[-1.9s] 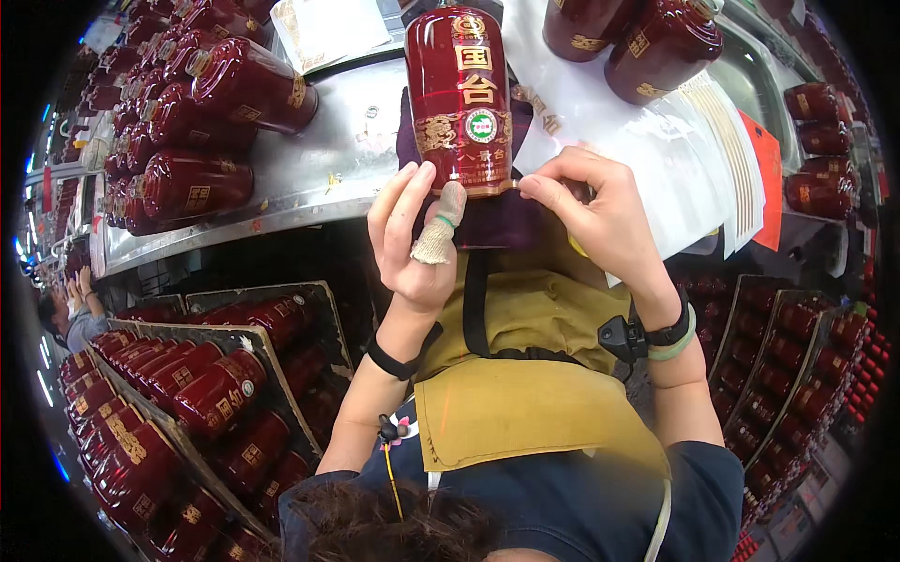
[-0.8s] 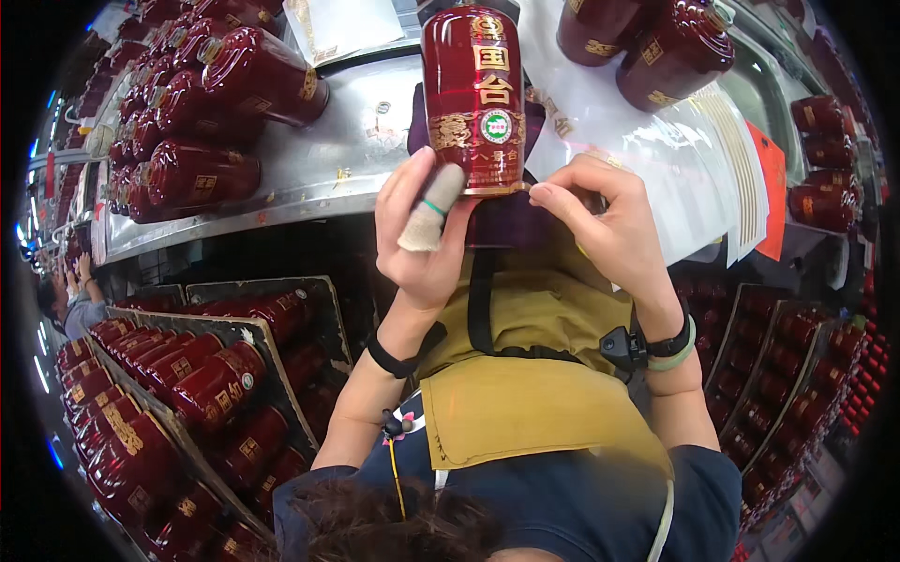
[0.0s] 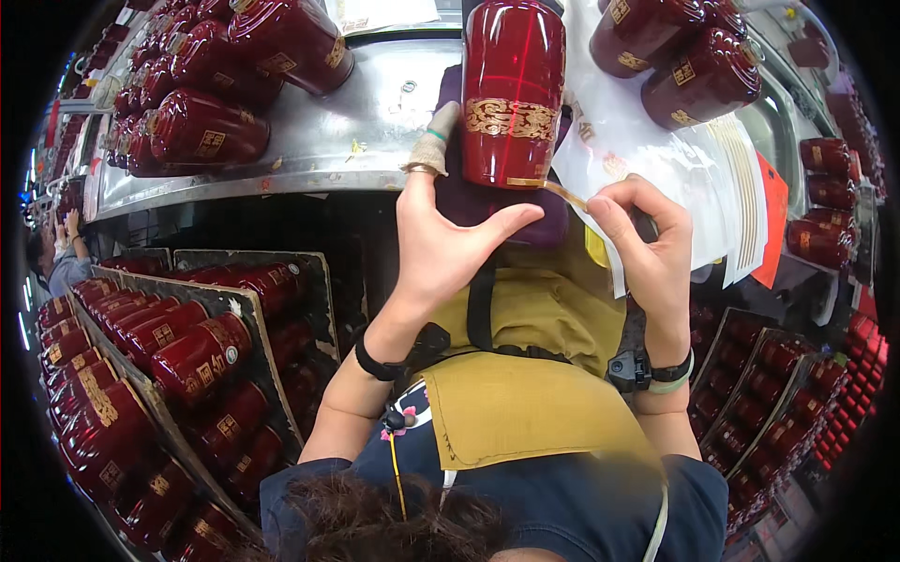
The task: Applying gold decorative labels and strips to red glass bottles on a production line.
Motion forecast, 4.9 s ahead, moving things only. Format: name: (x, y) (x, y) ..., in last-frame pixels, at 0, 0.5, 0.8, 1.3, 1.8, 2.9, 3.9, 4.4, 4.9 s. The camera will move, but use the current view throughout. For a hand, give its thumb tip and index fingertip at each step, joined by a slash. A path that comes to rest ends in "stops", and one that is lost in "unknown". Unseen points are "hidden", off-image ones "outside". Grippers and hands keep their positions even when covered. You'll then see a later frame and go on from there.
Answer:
thin gold strip: (557, 190) (556, 191) (549, 188) (533, 190) (501, 187) (526, 186) (525, 184) (532, 183) (533, 183)
dark green scraper card: (641, 225) (638, 226) (642, 226) (630, 229) (612, 224) (629, 223) (626, 209) (643, 210) (641, 212)
left hand: (529, 196)/(459, 113) (516, 181)/(454, 111) (458, 169)/(446, 113) (448, 166)/(447, 116) (421, 161)/(444, 119) (481, 169)/(442, 103) (479, 180)/(435, 116) (475, 178)/(475, 162) (475, 178)/(475, 162)
right hand: (588, 203)/(593, 213) (582, 203)/(588, 211) (571, 213)/(579, 207) (549, 206)/(560, 204) (531, 204)/(539, 200) (569, 197)/(576, 203) (568, 189)/(577, 191) (591, 192)/(598, 196) (592, 198)/(599, 202)

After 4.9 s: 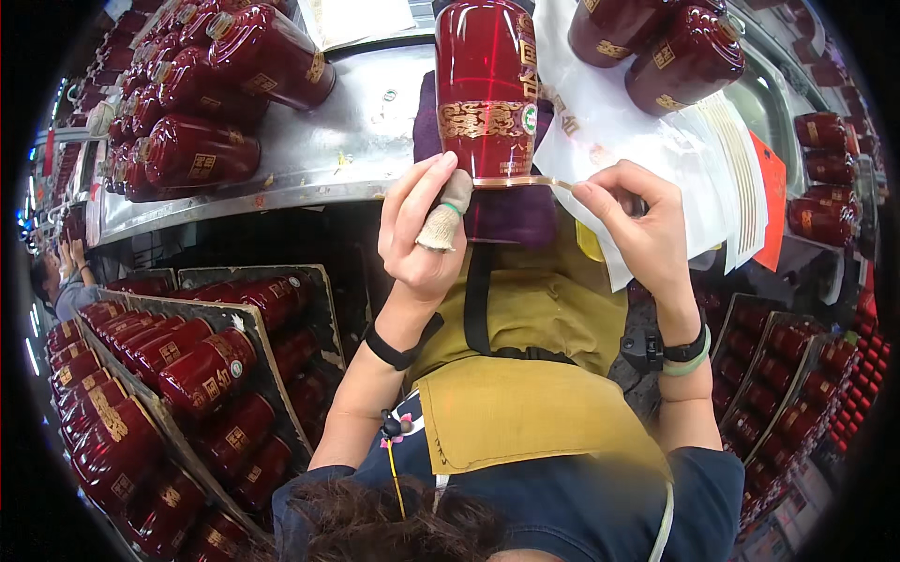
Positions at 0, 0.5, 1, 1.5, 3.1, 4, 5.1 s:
thin gold strip: (517, 181) (509, 184) (513, 181) (510, 183) (498, 181) (506, 182) (476, 182)
dark green scraper card: (630, 202) (617, 204) (606, 199) (601, 198) (593, 196) (591, 192) (558, 185)
left hand: (460, 181)/(456, 165) (458, 180)/(449, 162) (471, 178)/(477, 165) (469, 182)/(467, 164) (457, 176)/(457, 163) (474, 178)/(473, 164) (451, 178)/(446, 158)
right hand: (579, 192)/(587, 195) (562, 194)/(570, 196) (554, 189)/(561, 192) (549, 186)/(558, 189) (539, 186)/(548, 187) (537, 181)/(547, 183) (502, 172)/(527, 178)

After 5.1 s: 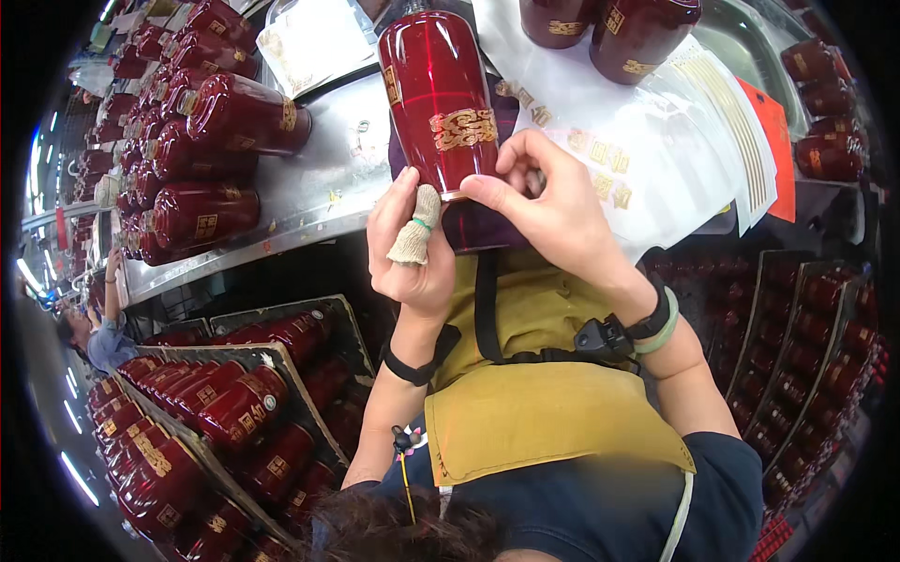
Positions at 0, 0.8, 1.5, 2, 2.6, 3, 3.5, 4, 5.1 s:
red glass bottle with gold labels: (437, 103) (437, 104) (436, 101) (436, 103) (435, 100) (436, 101) (434, 105) (436, 104) (773, 322)
dark green scraper card: (534, 181) (543, 185) (557, 181) (513, 212) (510, 214) (511, 216) (524, 213) (514, 221) (800, 354)
left hand: (431, 196)/(419, 179) (437, 203)/(416, 180) (473, 205)/(486, 173) (436, 193)/(412, 160) (449, 192)/(437, 147) (440, 191)/(425, 145) (438, 191)/(411, 151) (426, 201)/(396, 160) (745, 297)/(779, 191)
right hand: (473, 181)/(504, 181) (482, 180)/(497, 186) (553, 174)/(546, 150) (505, 176)/(512, 169) (501, 176)/(507, 167) (501, 175)/(507, 167) (514, 170)/(519, 163) (508, 180)/(516, 175) (791, 327)/(791, 321)

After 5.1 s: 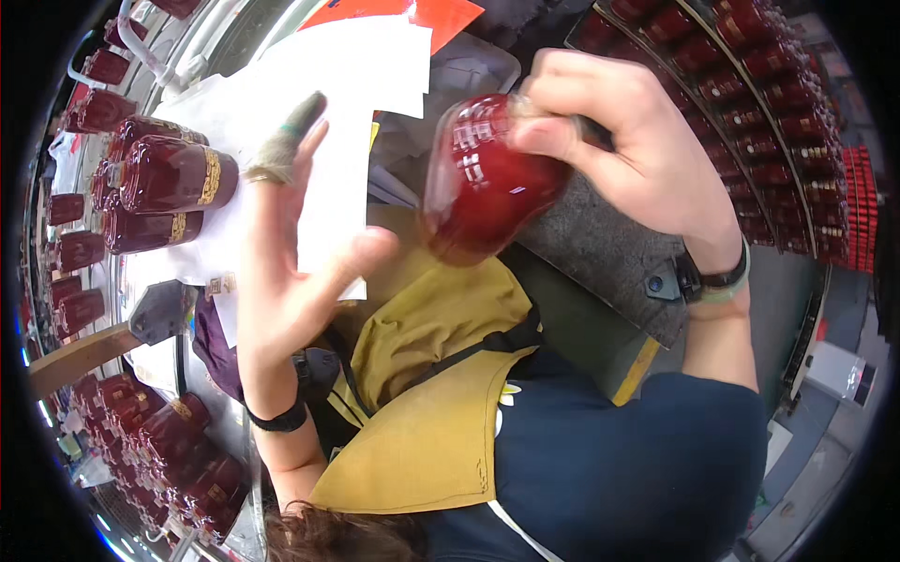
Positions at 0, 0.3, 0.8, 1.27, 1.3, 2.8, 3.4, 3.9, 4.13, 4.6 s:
red glass bottle with gold labels: (489, 176) (521, 189) hidden hidden hidden hidden hidden hidden hidden hidden
red glass bottle with gold labels: hidden hidden hidden (113, 474) (110, 467) (100, 421) (241, 346) (214, 316) (223, 318) (216, 329)
left hand: (377, 246)/(307, 114) (208, 312)/(189, 275) (194, 424)/(175, 408) unknown
right hand: (522, 141)/(529, 127) (530, 192)/(534, 190) (495, 200)/(498, 202) (502, 205)/(498, 196) (504, 204)/(500, 195) (253, 317)/(230, 280) (195, 371)/(220, 353) (179, 328)/(211, 303) (243, 213)/(265, 194) (327, 27)/(342, 20)

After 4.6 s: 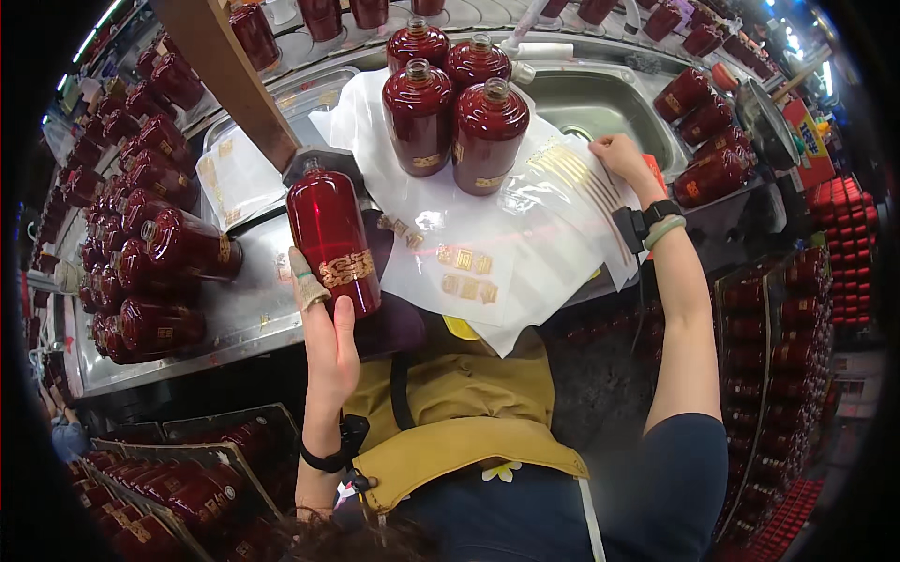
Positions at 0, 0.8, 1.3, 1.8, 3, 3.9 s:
dark green scraper card: hidden (443, 305) (423, 303) (422, 302) (435, 294) (446, 287)
red glass bottle with gold labels: (333, 242) (346, 231) stops
thin gold strip: (602, 176) (383, 311) (365, 308) (364, 306) (370, 306) (373, 304)
left hand: (342, 298)/(299, 254) (357, 313)/(308, 260) (345, 305)/(315, 265) (344, 304)/(315, 265) (347, 314)/(344, 308) (341, 311)/(332, 305)
right hand: (587, 144)/(594, 147) (402, 298)/(406, 296) (377, 303)/(393, 302) (379, 300)/(392, 300) (388, 299)/(402, 297) (401, 295)/(414, 292)

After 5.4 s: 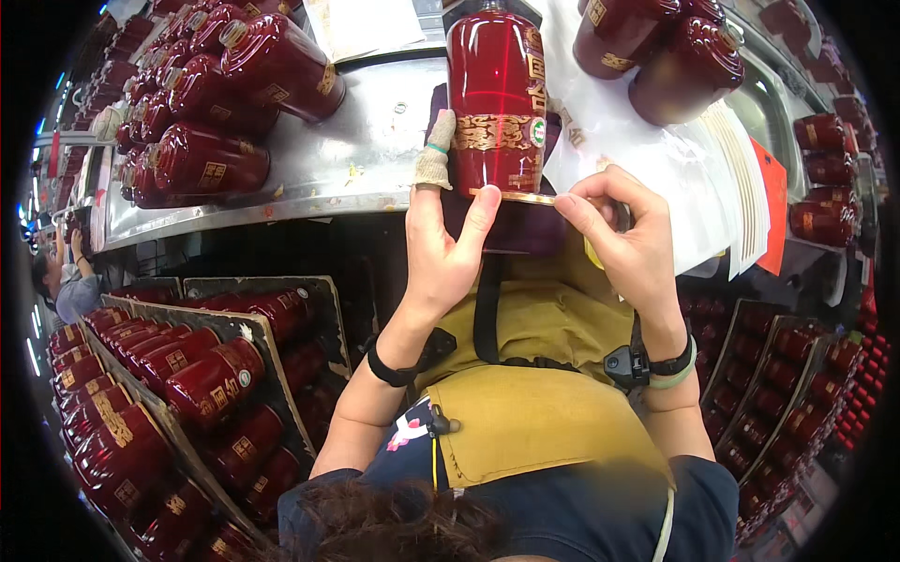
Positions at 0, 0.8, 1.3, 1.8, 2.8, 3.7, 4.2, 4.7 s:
dark green scraper card: (620, 215) (622, 213) (612, 209) (609, 208) (602, 207) (598, 208) stops
left hand: (493, 190)/(446, 122) (461, 182)/(446, 126) (466, 185)/(439, 123) (490, 204)/(488, 183) (488, 193)/(487, 180) (483, 188)/(481, 165) (493, 193)/(504, 181) (475, 195)/(500, 179)
right hand: (558, 206)/(571, 208) (559, 199)/(573, 204) (555, 196)/(569, 201) (554, 198)/(564, 199) (547, 195)/(557, 196) stops

